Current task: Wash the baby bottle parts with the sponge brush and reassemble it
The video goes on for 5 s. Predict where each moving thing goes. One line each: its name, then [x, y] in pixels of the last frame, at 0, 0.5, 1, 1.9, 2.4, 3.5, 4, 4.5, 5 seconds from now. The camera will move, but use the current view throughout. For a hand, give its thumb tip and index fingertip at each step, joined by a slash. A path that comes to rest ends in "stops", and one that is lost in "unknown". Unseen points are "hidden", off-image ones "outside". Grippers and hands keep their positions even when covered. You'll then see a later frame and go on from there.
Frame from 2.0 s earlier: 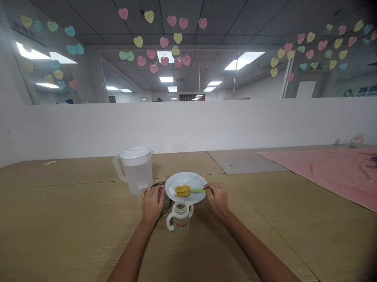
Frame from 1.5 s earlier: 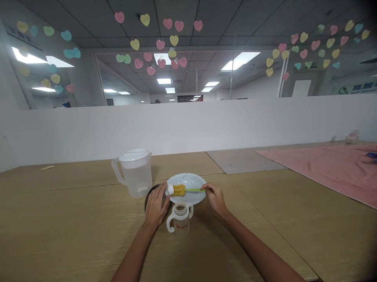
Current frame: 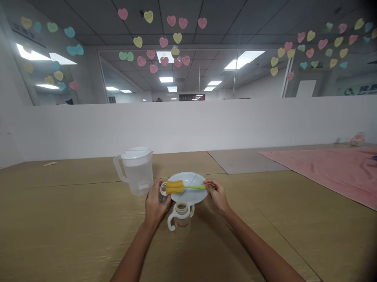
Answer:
yellow sponge brush with green handle: [185, 186] [186, 187] [192, 181] stops
white bottle collar ring: [164, 189] [169, 187] [158, 188] [166, 199] [165, 200] [158, 193] [157, 189] [152, 185] [156, 195]
left hand: [168, 193]/[159, 178] [168, 198]/[169, 186] [162, 190]/[158, 183] [167, 202]/[166, 195] [162, 198]/[163, 193] [155, 187]/[151, 183] [154, 186]/[147, 182] [151, 187]/[147, 181] [155, 187]/[146, 180]
right hand: [206, 184]/[204, 184] [206, 185]/[203, 187] [213, 183]/[209, 184] stops

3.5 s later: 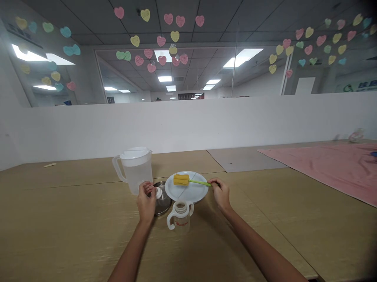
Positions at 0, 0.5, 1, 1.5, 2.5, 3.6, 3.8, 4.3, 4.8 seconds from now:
white bottle collar ring: [158, 193] [157, 189] [152, 185] [156, 195] [155, 190] [157, 192] [155, 192] [160, 197] [161, 196]
left hand: [155, 187]/[150, 183] [153, 186]/[147, 182] [151, 186]/[146, 181] [154, 186]/[145, 180] [153, 187]/[151, 182] [155, 189]/[158, 183] [161, 189]/[159, 184] stops

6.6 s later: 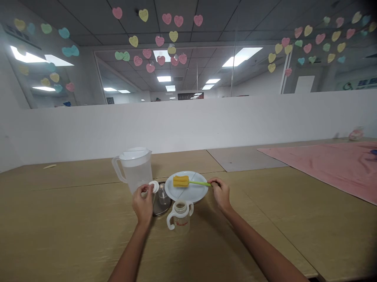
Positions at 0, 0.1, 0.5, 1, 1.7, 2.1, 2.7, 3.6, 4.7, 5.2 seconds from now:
white bottle collar ring: [154, 186] [153, 186] [153, 183] [153, 187] [146, 184] [148, 184] [150, 185] [155, 193] [154, 192] [157, 193]
left hand: [151, 185]/[149, 185] [149, 185]/[148, 185] [149, 185]/[149, 186] [148, 185]/[148, 186] [144, 186]/[139, 183] [145, 186]/[140, 184] [148, 186]/[142, 186] [155, 186]/[146, 185] [145, 188]/[145, 189] [154, 186]/[151, 186]

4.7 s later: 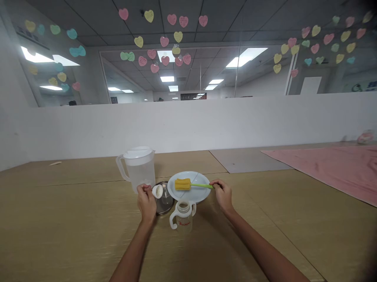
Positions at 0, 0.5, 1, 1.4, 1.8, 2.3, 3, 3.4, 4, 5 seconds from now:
white bottle collar ring: [157, 191] [160, 192] [163, 201] [161, 199] [162, 198] [163, 194] [163, 196] [165, 199] [166, 196] [164, 191]
left hand: [148, 187]/[148, 188] [157, 186]/[154, 185] [166, 192]/[162, 197] [162, 197]/[164, 196] [164, 197]/[165, 193] [162, 190]/[162, 194] [160, 187]/[160, 192] [165, 191]/[162, 194] [164, 190]/[162, 196] [162, 187]/[161, 189]

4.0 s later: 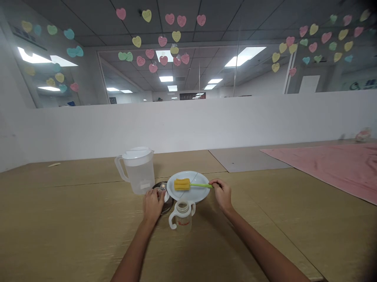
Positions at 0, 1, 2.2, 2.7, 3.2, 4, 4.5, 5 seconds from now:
left hand: [164, 190]/[161, 196] [161, 187]/[160, 189] [162, 189]/[163, 189] [157, 187]/[159, 190] [161, 187]/[161, 189] [162, 188]/[163, 193] [156, 187]/[157, 190] [161, 187]/[160, 192]

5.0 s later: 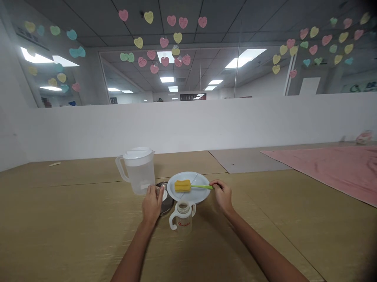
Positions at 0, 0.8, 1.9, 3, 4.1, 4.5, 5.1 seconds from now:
white bottle collar ring: [164, 194] [163, 195] [164, 198] [164, 195] [161, 187] [157, 185] [161, 184]
left hand: [162, 188]/[160, 192] [161, 188]/[160, 193] [164, 190]/[161, 194] [164, 189]/[163, 191] [157, 187]/[159, 184] [153, 187]/[154, 183] [157, 187]/[159, 184]

